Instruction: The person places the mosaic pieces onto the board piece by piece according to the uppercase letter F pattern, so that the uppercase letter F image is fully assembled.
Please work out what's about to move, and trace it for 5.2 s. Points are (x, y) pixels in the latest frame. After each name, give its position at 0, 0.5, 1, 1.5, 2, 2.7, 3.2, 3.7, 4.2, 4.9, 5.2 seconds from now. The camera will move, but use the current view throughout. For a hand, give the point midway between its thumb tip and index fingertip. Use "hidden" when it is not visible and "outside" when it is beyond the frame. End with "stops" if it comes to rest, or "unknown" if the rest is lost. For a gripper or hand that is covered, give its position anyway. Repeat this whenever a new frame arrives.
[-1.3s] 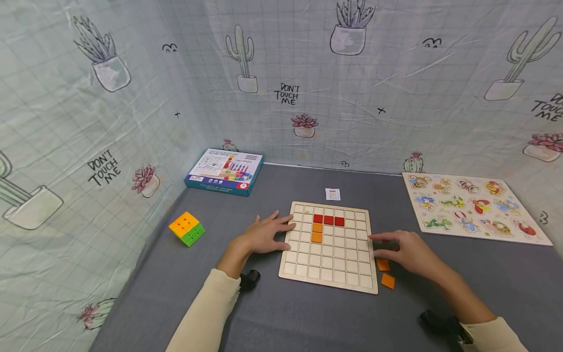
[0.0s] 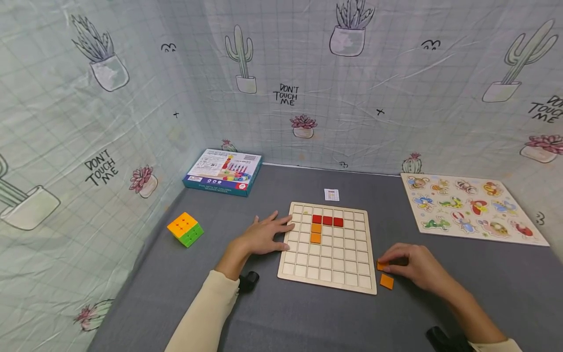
orange square tile: (382, 265) (377, 257) (362, 251) (330, 251) (316, 249) stops
right hand: (380, 267) (376, 258) (361, 252) (330, 252) (314, 251) (312, 251) (314, 253) (314, 253) (324, 249) (367, 268) (378, 280)

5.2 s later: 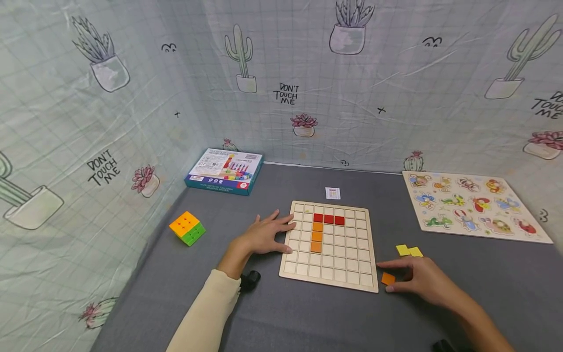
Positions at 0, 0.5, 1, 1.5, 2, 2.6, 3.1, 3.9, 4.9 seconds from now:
orange square tile: (388, 279) (387, 279) (387, 271) (370, 267) (337, 262) (318, 259) stops
right hand: (379, 278) (381, 282) (379, 276) (363, 270) (335, 266) (315, 261) stops

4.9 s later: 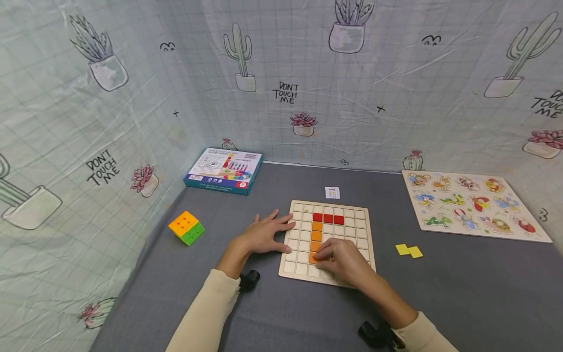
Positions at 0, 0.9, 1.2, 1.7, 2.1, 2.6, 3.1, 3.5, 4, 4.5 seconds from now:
yellow square tile: (402, 249) (402, 249) (402, 249) (402, 249) (402, 251) (397, 247) (382, 244) (357, 242) (334, 237) (326, 237)
right hand: (313, 263) (354, 253) (375, 249) (397, 252) (399, 254) (395, 248) (381, 245) (356, 244) (334, 239) (326, 239)

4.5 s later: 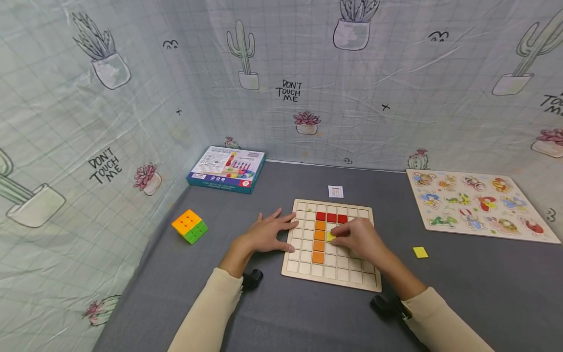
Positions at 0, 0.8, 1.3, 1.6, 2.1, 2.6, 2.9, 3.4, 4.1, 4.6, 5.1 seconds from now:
yellow square tile: (421, 252) (421, 252) (421, 252) (421, 252) (421, 252) (421, 252) (421, 252) (420, 254) (409, 248) (375, 242) (352, 242)
right hand: (329, 239) (329, 239) (329, 240) (330, 240) (360, 233) (402, 247) (410, 254) (413, 257) (401, 248) (370, 243) (348, 244)

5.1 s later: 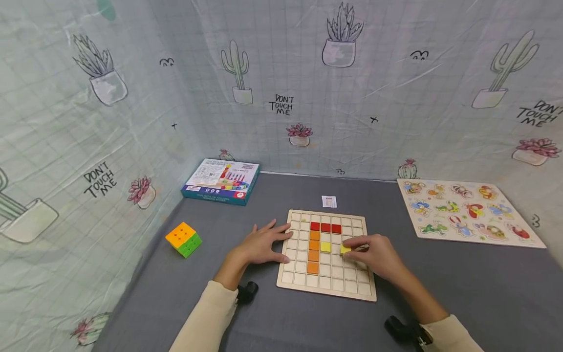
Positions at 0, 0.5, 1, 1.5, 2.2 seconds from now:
yellow square tile: (345, 249) (338, 247) stops

